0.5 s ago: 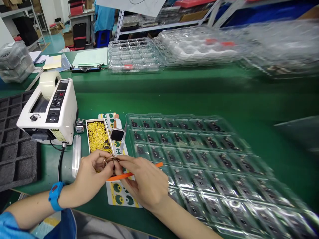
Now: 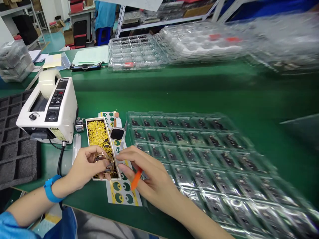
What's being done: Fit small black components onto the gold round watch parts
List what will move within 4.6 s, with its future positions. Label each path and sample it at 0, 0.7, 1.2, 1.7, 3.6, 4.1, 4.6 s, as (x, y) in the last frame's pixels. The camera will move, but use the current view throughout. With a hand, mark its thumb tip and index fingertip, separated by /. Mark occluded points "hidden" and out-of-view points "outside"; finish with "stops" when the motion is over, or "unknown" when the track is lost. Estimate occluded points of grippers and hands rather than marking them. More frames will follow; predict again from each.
orange plastic stick tool: (136, 180) (139, 171) (136, 164) hidden hidden hidden (202, 132)
gold round watch case: (104, 163) (110, 165) (119, 156) hidden (126, 171) (132, 139) (141, 101)
left hand: (113, 163)/(105, 161) (120, 164)/(111, 165) (104, 166)/(113, 152) (39, 138)/(39, 144) (123, 213)/(132, 175) outside outside
right hand: (122, 163)/(117, 164) (120, 160)/(128, 179) (119, 159)/(124, 172) unknown

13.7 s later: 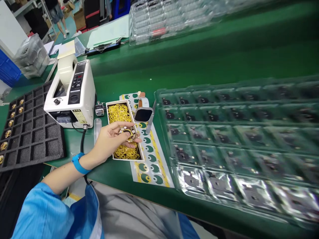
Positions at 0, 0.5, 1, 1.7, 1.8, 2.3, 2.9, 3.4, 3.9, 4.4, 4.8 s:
orange plastic stick tool: hidden hidden hidden (163, 112) (163, 113) (161, 108) (145, 140) (156, 143) (187, 136) outside (257, 112)
gold round watch case: (129, 134) (126, 134) (125, 132) (122, 131) (122, 132) (124, 133) (128, 136) (129, 134) (112, 119) (115, 121) (128, 133)
small black circuit component: hidden hidden hidden hidden hidden hidden hidden hidden hidden (304, 107) (209, 118)
left hand: (133, 134)/(134, 127) (133, 134)/(134, 127) (129, 131)/(130, 125) (130, 132)/(129, 123) (130, 132)/(129, 124) (131, 133)/(131, 125) (132, 146)/(135, 125) (130, 144)/(134, 123) (119, 123)/(110, 109) (122, 125)/(114, 112) (140, 138)/(141, 132)

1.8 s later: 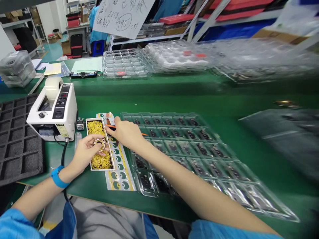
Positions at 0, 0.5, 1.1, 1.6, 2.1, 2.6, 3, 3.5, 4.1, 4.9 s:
orange plastic stick tool: (128, 131) (126, 127) (116, 152) (123, 154) (141, 149) (205, 133) (170, 134) (140, 152) (140, 143) (132, 145)
gold round watch case: (100, 145) (101, 146) (104, 149) (105, 146) (92, 134) (94, 136) (104, 146) (106, 145) (112, 144) (112, 147)
small black circuit component: hidden hidden hidden hidden hidden (192, 132) (151, 136) (113, 151) (118, 144) (113, 146)
left hand: (105, 144)/(104, 138) (106, 146)/(106, 139) (107, 157)/(109, 139) (105, 155)/(108, 137) (97, 137)/(91, 125) (99, 139)/(94, 128) (112, 150)/(113, 145) (114, 148)/(111, 155) (112, 151)/(116, 134) (116, 154)/(116, 141)
right hand: (107, 126)/(116, 124) (116, 127)/(119, 126) (111, 146)/(108, 149) (111, 151)/(113, 158) (145, 147)/(135, 143) (189, 135)/(194, 136) (150, 135)/(160, 140) (123, 148)/(120, 150) (121, 145)/(121, 149) (118, 145)/(119, 151)

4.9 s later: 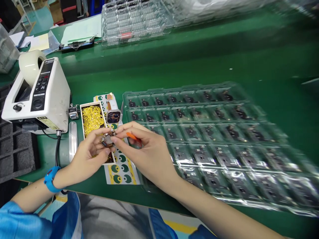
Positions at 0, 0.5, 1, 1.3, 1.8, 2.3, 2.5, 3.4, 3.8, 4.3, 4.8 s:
orange plastic stick tool: (133, 137) (127, 138) (135, 160) (138, 155) (132, 153) (130, 152) (130, 151) (132, 162) (137, 150) hidden hidden
gold round watch case: (108, 140) (107, 139) (103, 142) (106, 146) (105, 149) (104, 149) (105, 147) (102, 147) (107, 147) hidden hidden
small black circuit component: (109, 139) (107, 139) (103, 141) (105, 144) (104, 146) hidden hidden hidden hidden hidden hidden
left hand: (112, 149)/(113, 132) (113, 140)/(106, 134) (103, 142)/(103, 143) (113, 144)/(102, 140) (113, 151)/(110, 140) (109, 149)/(110, 139) (110, 147)/(105, 141) (116, 148)/(109, 145) (105, 145)/(113, 142) (42, 141)/(53, 138) (42, 129)/(45, 137)
right hand: (114, 137)/(116, 145) (112, 137)/(114, 139) (114, 147)/(111, 148) (116, 144)/(110, 145) (114, 145)/(108, 146) (112, 146)/(108, 146) (111, 146)/(110, 146) (112, 147)/(116, 158) (109, 143)/(122, 162) unknown

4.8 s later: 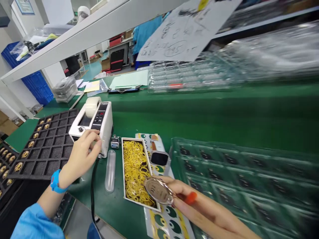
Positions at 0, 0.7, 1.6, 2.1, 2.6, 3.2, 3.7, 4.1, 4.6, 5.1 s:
orange plastic stick tool: hidden (190, 190) (186, 198) (196, 188) (206, 179) (210, 194) (183, 214) (206, 204) (239, 220) (179, 211)
gold round watch case: hidden (164, 188) (162, 205) (193, 171) (233, 128) stops
gold round watch case: (36, 135) (36, 135) (36, 135) (36, 136) (36, 136) (148, 158) (146, 153) (162, 155) (160, 158) (170, 161)
left hand: (101, 144)/(102, 151) (160, 183)/(147, 192) (175, 222)/(179, 198) (39, 147)/(38, 144) (42, 133)/(39, 136) (141, 163)/(145, 151) (137, 163)/(143, 150) (151, 174)/(155, 159) (154, 177)/(153, 165) (153, 182)/(159, 172)

